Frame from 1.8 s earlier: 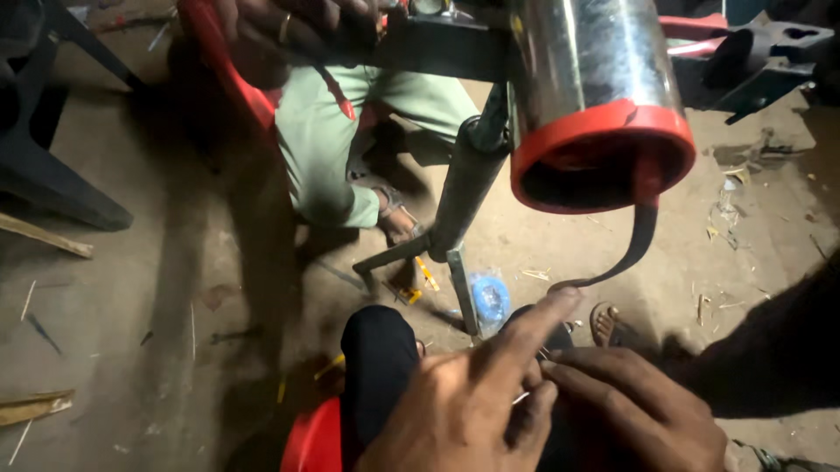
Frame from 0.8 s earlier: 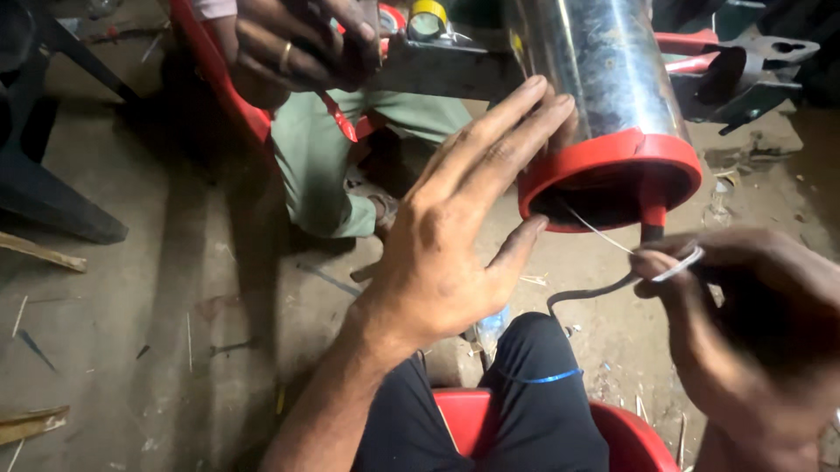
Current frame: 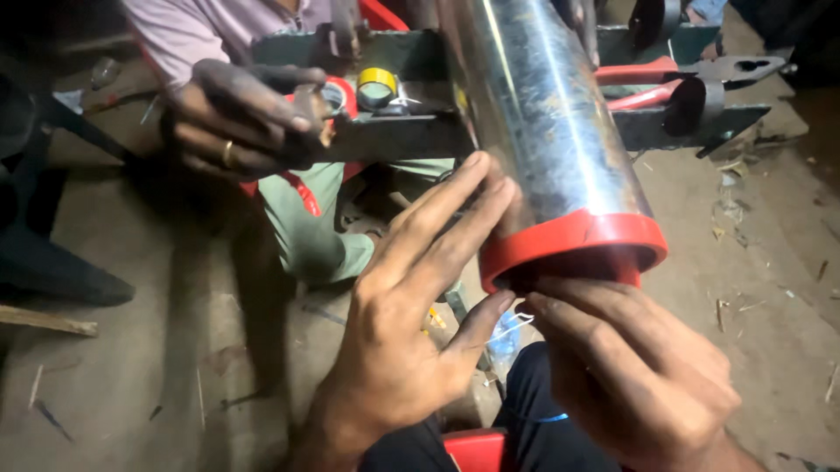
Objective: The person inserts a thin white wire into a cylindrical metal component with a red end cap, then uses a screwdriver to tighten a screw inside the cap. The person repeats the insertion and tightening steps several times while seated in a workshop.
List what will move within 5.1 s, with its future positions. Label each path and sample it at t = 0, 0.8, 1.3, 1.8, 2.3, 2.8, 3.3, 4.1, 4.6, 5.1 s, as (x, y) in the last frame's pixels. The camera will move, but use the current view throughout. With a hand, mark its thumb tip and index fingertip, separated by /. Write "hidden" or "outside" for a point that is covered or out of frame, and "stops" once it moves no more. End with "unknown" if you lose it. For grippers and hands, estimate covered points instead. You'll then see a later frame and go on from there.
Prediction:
thin white wire: (517, 323) (576, 355) (621, 355) (701, 353) (628, 376) (638, 470) (662, 429) (673, 294) (649, 314) (633, 283)
left hand: (508, 298)/(505, 188) (510, 285)/(516, 233) (524, 380)/(551, 365) (539, 388)/(552, 388) (505, 407)/(531, 397) (530, 377)/(534, 384) (503, 335)/(527, 325) (499, 299)/(519, 270) (519, 292)/(481, 209) (515, 288)/(509, 205)
right hand: (569, 310)/(552, 299) (605, 441)/(588, 403) (745, 392)/(758, 407) (592, 400)/(598, 386) (657, 392)/(662, 382) outside (719, 455)/(704, 431) (665, 268)/(667, 267) (678, 309)/(688, 295) (617, 285)/(637, 281)

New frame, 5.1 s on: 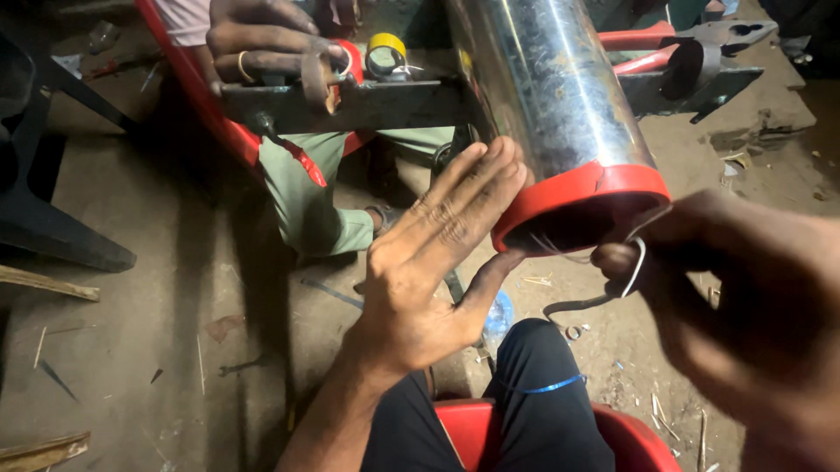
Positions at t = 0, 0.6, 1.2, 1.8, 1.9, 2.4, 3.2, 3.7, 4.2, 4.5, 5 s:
thin white wire: (630, 252) (568, 297) (580, 273) (597, 278) (603, 274) (630, 293) (565, 314) (670, 362) (667, 426) (627, 460) (555, 420)
left hand: (515, 254)/(515, 170) (516, 247)/(518, 166) (517, 244)/(519, 164) (510, 250)/(512, 167) (511, 252)/(514, 166) (515, 249)/(515, 170) (514, 251)/(516, 170) (500, 289)/(502, 257) (518, 410)/(548, 399) (519, 441)/(527, 431) (487, 421)/(496, 411)
right hand: (615, 253)/(634, 249) (574, 295)/(573, 265) (571, 260)/(576, 246) (578, 273)/(586, 249) (585, 250)/(590, 223) (597, 268)/(612, 264) (554, 294)/(567, 285) (720, 368)/(704, 364) (684, 437)/(680, 426) (676, 468)/(659, 451) (579, 419)/(573, 411)

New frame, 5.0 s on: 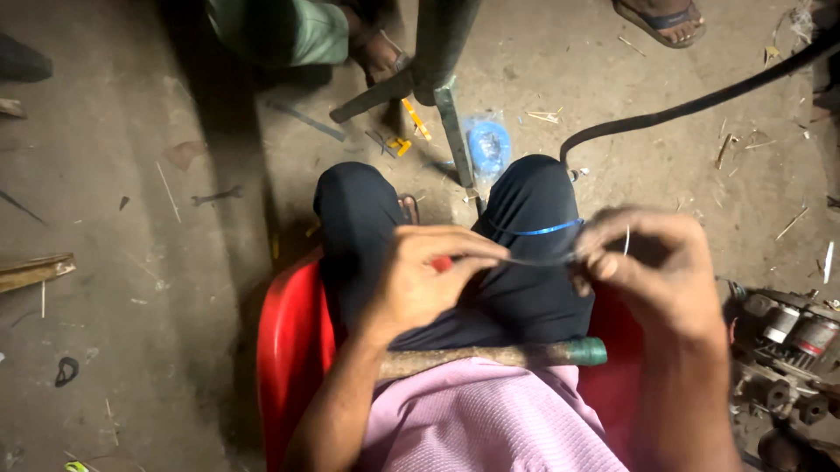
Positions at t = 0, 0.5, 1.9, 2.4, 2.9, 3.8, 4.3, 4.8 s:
thin white wire: (564, 260) (500, 210) (571, 238) hidden hidden outside outside outside
thin wooden stick: hidden hidden hidden hidden hidden (730, 163) (696, 145) outside
left hand: (484, 259)/(496, 248) (447, 248)/(456, 236) (437, 240)/(442, 230) unknown
right hand: (595, 260)/(588, 251) (496, 254)/(490, 234) (600, 220)/(588, 213) (555, 222)/(541, 216) (515, 233)/(516, 213) (813, 194)/(835, 200) (772, 196)/(815, 171) outside

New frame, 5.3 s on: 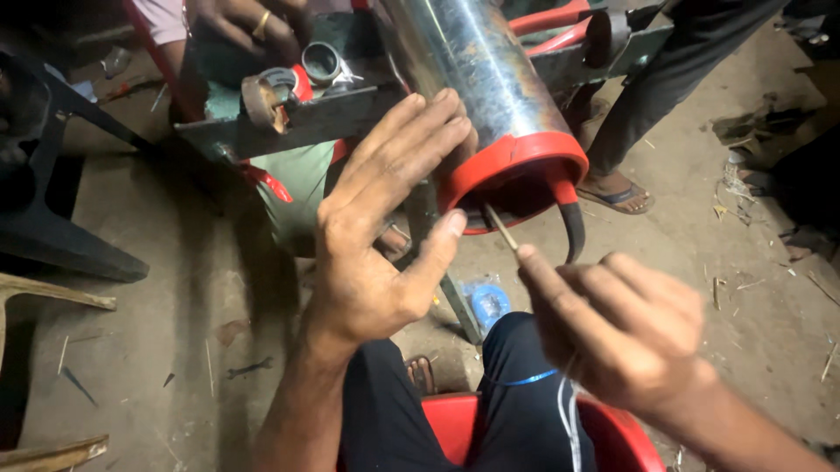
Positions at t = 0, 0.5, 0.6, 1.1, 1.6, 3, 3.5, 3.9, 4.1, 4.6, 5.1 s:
thin white wire: (568, 413) (586, 382) (546, 391) (531, 373) (579, 327) (529, 321) (480, 340) (509, 318) (514, 306) (539, 372) (515, 332)
thin wooden stick: (503, 229) (506, 217) (493, 227) (492, 226) (513, 209) (494, 210) hidden hidden hidden (493, 221) (495, 208)
right hand: (544, 281)/(528, 250) (544, 251)/(530, 222) (527, 261)/(513, 234) (520, 261)/(510, 238) (545, 227)/(531, 203) (516, 232)/(507, 208) (506, 257)/(487, 215) (515, 227)/(504, 200) (516, 224)/(511, 199) (526, 255)/(517, 228) (513, 234)/(503, 207)

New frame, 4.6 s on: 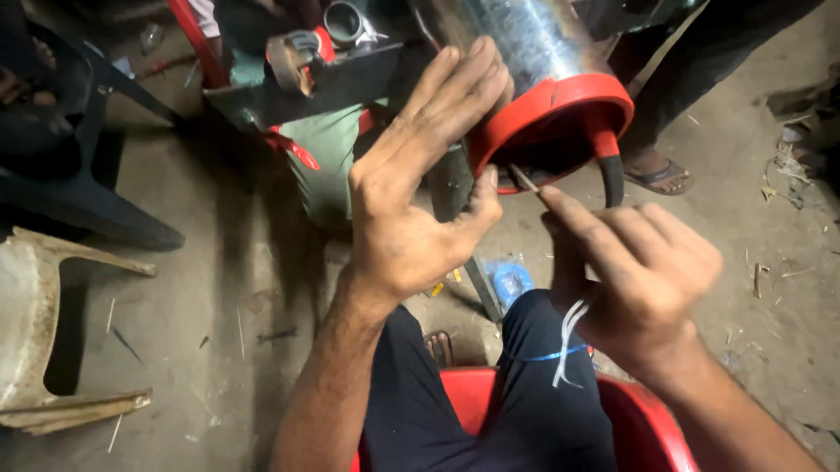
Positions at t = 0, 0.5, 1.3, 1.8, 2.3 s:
thin white wire: (568, 336) (544, 296) (542, 305) (569, 305) (573, 302)
thin wooden stick: (525, 180) (528, 163) (494, 169) (543, 167) (518, 166)
right hand: (559, 216)/(551, 186) (545, 195)/(536, 164) (531, 199)/(523, 174) (575, 191)/(561, 167) (563, 193)/(542, 173)

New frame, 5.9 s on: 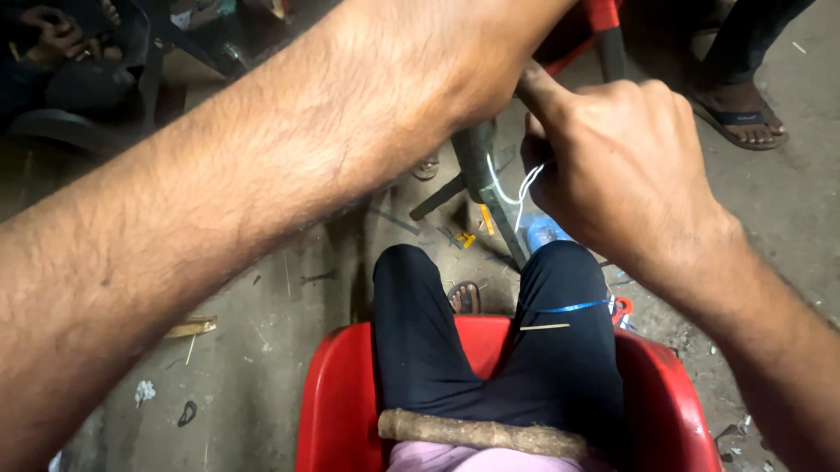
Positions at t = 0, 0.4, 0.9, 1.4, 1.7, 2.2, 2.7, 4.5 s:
thin white wire: (521, 194) (596, 116) (587, 151) (532, 193) (533, 192) (536, 195) (543, 217) hidden
left hand: (501, 51)/(507, 15) (505, 39)/(504, 9) outside outside outside (559, 16)/outside (558, 45)/outside unknown
right hand: (549, 140)/(518, 64) (510, 108)/(498, 70) (481, 105)/(485, 85) (508, 113)/(512, 90) (511, 110)/(513, 77) (528, 112)/(540, 102) (556, 148)/(561, 131) unknown

